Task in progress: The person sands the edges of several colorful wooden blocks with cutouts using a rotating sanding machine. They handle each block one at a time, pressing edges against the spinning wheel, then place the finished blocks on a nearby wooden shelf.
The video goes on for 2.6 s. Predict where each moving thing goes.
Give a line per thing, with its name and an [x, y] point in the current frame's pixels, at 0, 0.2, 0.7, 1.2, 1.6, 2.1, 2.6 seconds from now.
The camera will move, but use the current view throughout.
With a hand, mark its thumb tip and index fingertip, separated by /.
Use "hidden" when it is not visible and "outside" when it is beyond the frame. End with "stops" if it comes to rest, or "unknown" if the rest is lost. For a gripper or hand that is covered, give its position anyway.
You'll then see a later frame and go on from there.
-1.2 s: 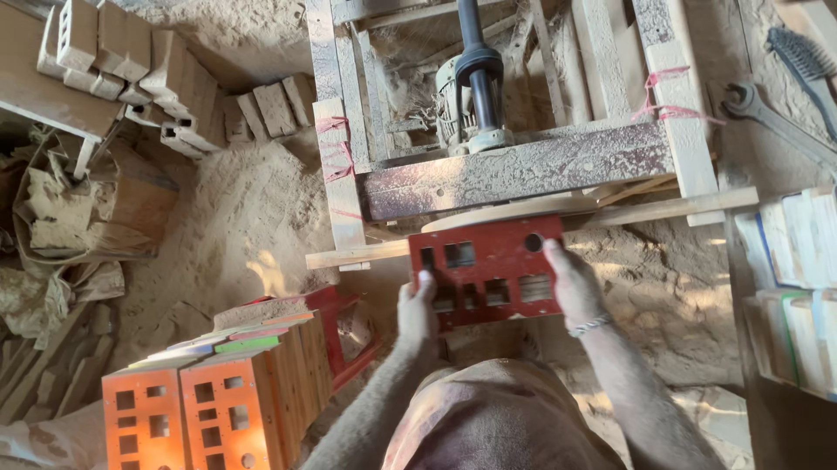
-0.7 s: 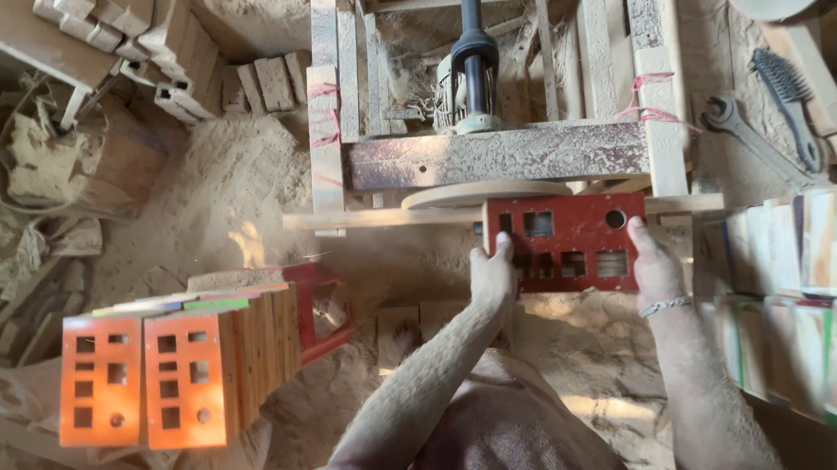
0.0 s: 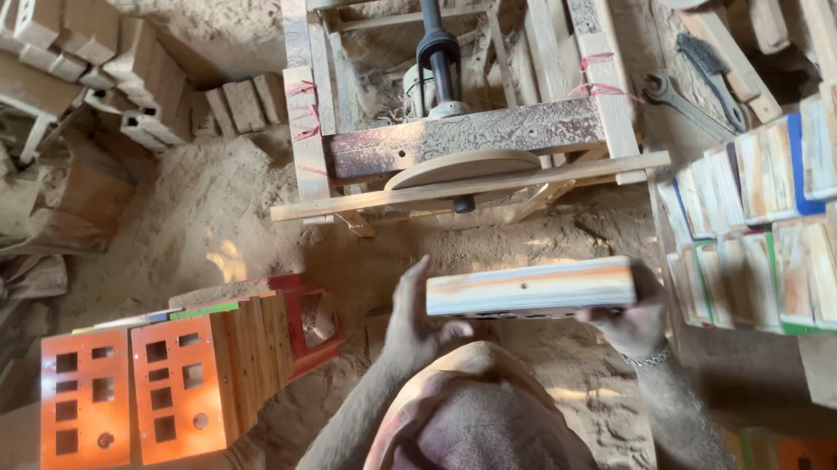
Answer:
red wooden block with cutouts: [530, 289] [508, 300] [475, 271] [483, 272] [534, 267] [607, 243] [592, 327]
left hand: [477, 329]/[438, 261] [483, 338]/[456, 289] [437, 256]/[444, 258] [442, 245]/[452, 256] [499, 243]/[499, 254] [575, 216]/[558, 232] [548, 320]/[554, 282]
right hand: [585, 319]/[591, 278] [516, 324]/[535, 264] [511, 242]/[497, 244] [508, 232]/[500, 242] [567, 228]/[551, 241] [644, 206]/[625, 217] [598, 298]/[630, 273]

